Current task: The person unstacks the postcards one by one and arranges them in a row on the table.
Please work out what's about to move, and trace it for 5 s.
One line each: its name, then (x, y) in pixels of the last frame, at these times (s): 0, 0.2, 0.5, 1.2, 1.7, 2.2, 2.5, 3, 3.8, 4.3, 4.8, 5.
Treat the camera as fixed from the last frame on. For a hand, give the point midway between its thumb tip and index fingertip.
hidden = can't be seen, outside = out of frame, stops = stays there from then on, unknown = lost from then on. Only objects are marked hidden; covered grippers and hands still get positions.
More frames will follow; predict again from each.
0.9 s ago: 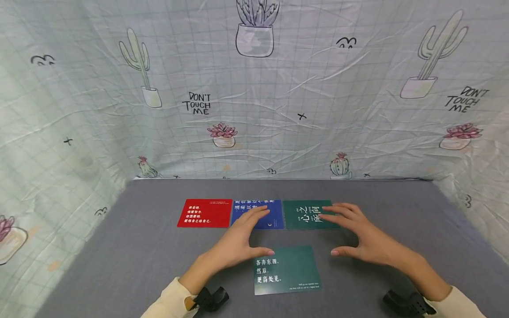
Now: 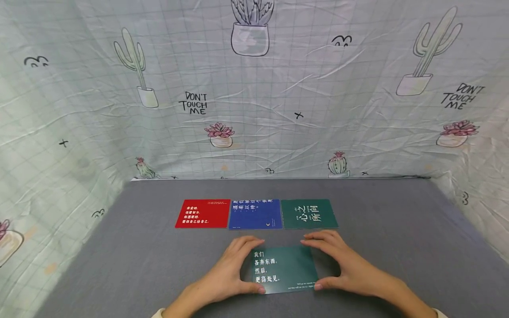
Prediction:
dark green postcard with four lines of white text: (285, 269) (285, 269) (285, 268) (285, 268) (285, 266) (286, 266) (285, 265) (292, 251) (316, 233) (331, 231) (343, 227) (349, 224)
left hand: (263, 266) (263, 268) (265, 270) (266, 273) (266, 271) (266, 269) (265, 266) (272, 253) (294, 236) (307, 234) (319, 229) unknown
right hand: (307, 264) (305, 266) (303, 266) (301, 266) (300, 266) (300, 264) (301, 264) (309, 255) (333, 237) (348, 235) (360, 231) (364, 228)

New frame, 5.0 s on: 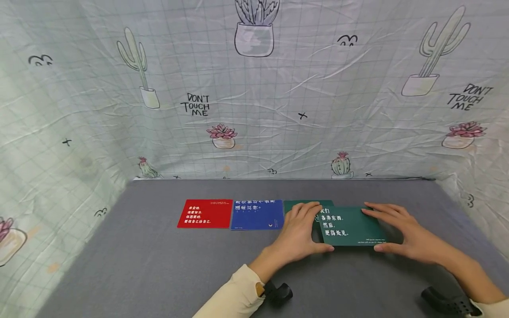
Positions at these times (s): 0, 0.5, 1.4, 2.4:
dark green postcard with four lines of white text: (352, 226) (360, 221) (367, 213) (366, 215)
right hand: (368, 231) (376, 224) (383, 215) (381, 218)

